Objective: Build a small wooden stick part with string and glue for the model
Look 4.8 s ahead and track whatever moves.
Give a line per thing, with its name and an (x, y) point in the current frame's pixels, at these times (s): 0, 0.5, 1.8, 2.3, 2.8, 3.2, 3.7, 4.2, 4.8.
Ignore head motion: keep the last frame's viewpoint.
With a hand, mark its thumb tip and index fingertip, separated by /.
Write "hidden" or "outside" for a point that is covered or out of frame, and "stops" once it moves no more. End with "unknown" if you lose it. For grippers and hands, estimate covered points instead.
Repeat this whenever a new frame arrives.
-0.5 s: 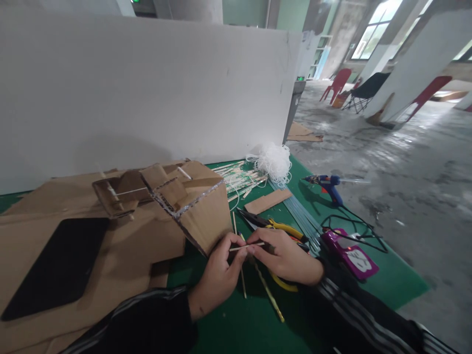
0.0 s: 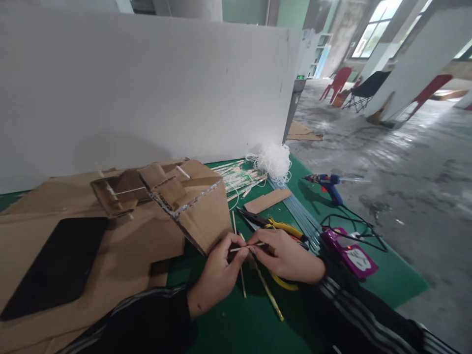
short thin wooden stick: (247, 247) (246, 248) hidden hidden (249, 261) (247, 256) (244, 250) stops
left hand: (246, 248)/(245, 249) (248, 247)/(244, 250) (250, 265)/(255, 266) (248, 267)/(256, 268) (245, 269)/(254, 267) (248, 261)/(252, 264) (250, 245)/(245, 252) (248, 246)/(247, 256) (249, 250)/(248, 255)
right hand: (253, 249)/(250, 252) (254, 249)/(251, 253) (255, 261)/(263, 267) (255, 265)/(265, 266) (256, 264)/(256, 262) (256, 259)/(257, 267) (254, 254)/(253, 262) (254, 255)/(250, 261) (253, 249)/(260, 259)

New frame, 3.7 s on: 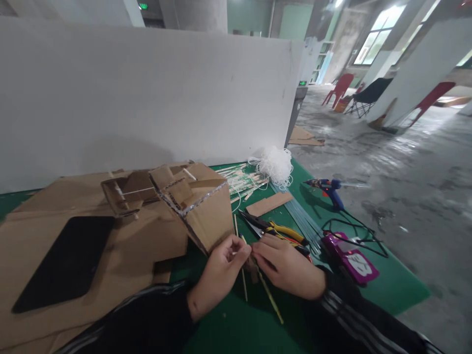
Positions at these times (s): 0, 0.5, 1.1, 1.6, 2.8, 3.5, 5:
small narrow cardboard strip: (253, 269) (254, 269) (252, 267) (251, 271) hidden (246, 276) (253, 276)
left hand: (251, 247)/(247, 254) (249, 248)/(249, 258) (250, 252)/(249, 257) (250, 252)/(248, 258) (251, 265)/(247, 274) (251, 256)/(251, 262) (258, 256)/(252, 261)
right hand: (255, 256)/(254, 264) (255, 257)/(251, 263) (254, 251)/(261, 261) (254, 253)/(255, 259) (260, 262)/(252, 263) (257, 261)/(257, 265) (257, 260)/(264, 266)

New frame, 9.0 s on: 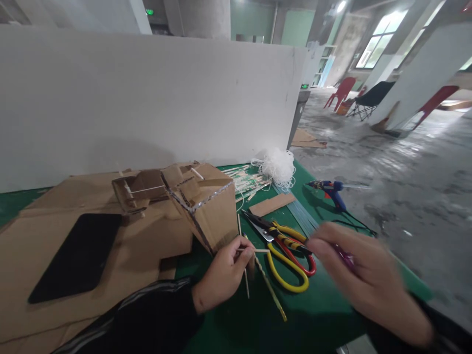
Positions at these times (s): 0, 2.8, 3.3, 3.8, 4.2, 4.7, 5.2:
cardboard model: (195, 203) (195, 203) (195, 203) (195, 203) (186, 195) (178, 194) (178, 194)
right hand: (298, 246)/(297, 250) (256, 252)/(256, 260) (257, 252)/(256, 259) (258, 250)/(257, 257) (256, 252)/(256, 262) (254, 261)/(253, 265) (253, 261)/(252, 263)

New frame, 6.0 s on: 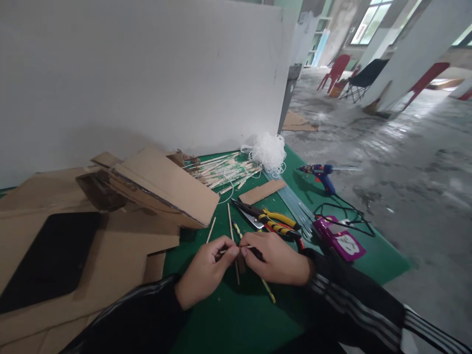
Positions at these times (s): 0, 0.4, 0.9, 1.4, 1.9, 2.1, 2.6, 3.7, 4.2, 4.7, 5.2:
small narrow cardboard strip: (241, 262) (240, 263) (240, 265) (239, 268) (239, 269) (237, 267) (237, 259) (236, 270) (237, 259) (236, 260) (240, 261)
left hand: (238, 248)/(237, 258) (238, 250)/(238, 259) (238, 253)/(238, 260) (237, 255)/(237, 265) (236, 254)/(237, 263) (234, 253)/(236, 263) (234, 251)/(232, 264) (234, 256)/(231, 268) (234, 255)/(231, 267) (232, 253)/(230, 267) (235, 250)/(235, 257)
right hand: (245, 252)/(244, 255) (244, 252)/(247, 260) (243, 255)/(247, 263) (240, 255)/(249, 271) (238, 251)/(246, 268) (238, 251)/(247, 268) (240, 258)/(245, 265) (237, 254)/(246, 273) (240, 261)/(246, 267) (240, 259)/(246, 267) (240, 258)/(243, 263)

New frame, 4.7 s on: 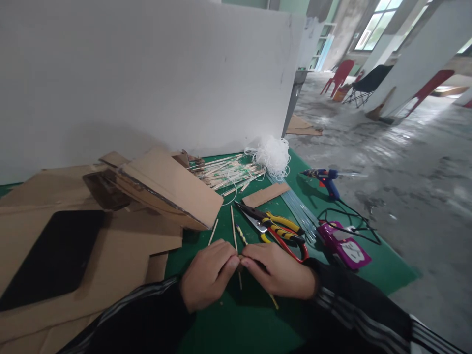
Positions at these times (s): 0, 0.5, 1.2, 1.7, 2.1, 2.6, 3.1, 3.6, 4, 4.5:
small narrow cardboard strip: (240, 264) (243, 265) (249, 268) hidden hidden hidden hidden hidden hidden hidden
left hand: (236, 257)/(233, 270) (239, 254)/(238, 261) (242, 260)/(243, 260) (244, 266)/(247, 268) (243, 258)/(237, 259) (239, 256)/(240, 258) (240, 256)/(240, 258) (240, 257)/(239, 265) (242, 258)/(239, 264) (242, 257)/(236, 268)
right hand: (244, 263)/(250, 271) (243, 262)/(247, 267) (244, 259)/(251, 272) (245, 267)/(252, 271) (246, 257)/(243, 261) (246, 260)/(242, 259) (247, 258)/(243, 259) (246, 261)/(243, 262) (247, 259)/(243, 262) (245, 261)/(245, 265)

